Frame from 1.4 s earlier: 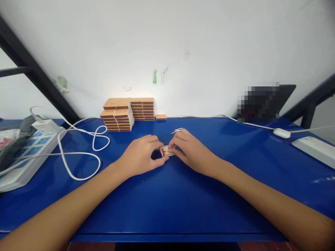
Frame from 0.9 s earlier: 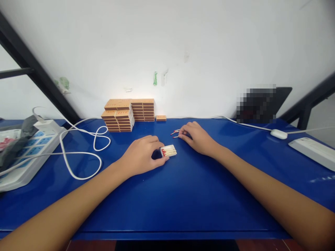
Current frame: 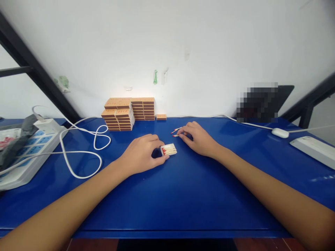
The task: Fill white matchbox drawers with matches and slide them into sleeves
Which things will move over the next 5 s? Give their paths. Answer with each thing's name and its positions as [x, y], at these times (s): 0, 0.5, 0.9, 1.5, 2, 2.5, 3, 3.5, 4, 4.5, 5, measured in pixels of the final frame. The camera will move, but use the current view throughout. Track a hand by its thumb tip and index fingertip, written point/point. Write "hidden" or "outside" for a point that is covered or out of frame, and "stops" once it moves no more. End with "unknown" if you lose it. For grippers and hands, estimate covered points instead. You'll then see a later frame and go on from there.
red-tipped match: [175, 132] [175, 132] [175, 132] [178, 137] [179, 137] [177, 143] [179, 142] hidden hidden hidden hidden
right hand: [180, 135]/[177, 137] [177, 136]/[180, 140] [175, 137]/[173, 139] [181, 135]/[180, 135] [184, 133]/[185, 136] [178, 140]/[180, 143] [180, 140]/[182, 143] [181, 132]/[176, 129] [182, 133]/[182, 135] [173, 145]/[174, 149] [174, 149]/[175, 151]

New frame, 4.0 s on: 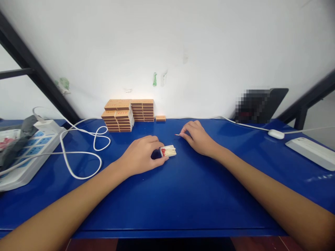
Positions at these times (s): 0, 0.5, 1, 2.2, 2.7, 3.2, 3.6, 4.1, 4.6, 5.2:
white matchbox drawer with matches: [169, 151] [169, 152] [168, 153] [170, 156] [166, 147] [156, 136] [161, 136] [163, 139] [165, 140] [166, 140]
orange matchbox sleeve: [161, 118] [161, 118] [161, 118] [161, 118] [161, 118] [165, 114] [176, 133] stops
left hand: [166, 157]/[165, 150] [167, 158]/[165, 152] [167, 159]/[166, 153] [168, 162]/[167, 156] [163, 152]/[162, 147] [154, 142]/[152, 138] [159, 142]/[157, 136] [162, 146]/[160, 138] [164, 148]/[162, 137] [168, 151]/[163, 141]
right hand: [181, 134]/[181, 136] [172, 146]/[173, 150] [173, 150]/[174, 152] [173, 153]/[174, 155] [166, 124]/[168, 123] [168, 114]/[172, 121] [175, 132]/[182, 138] [178, 131]/[180, 138] [179, 130]/[175, 129] [177, 133]/[173, 121]

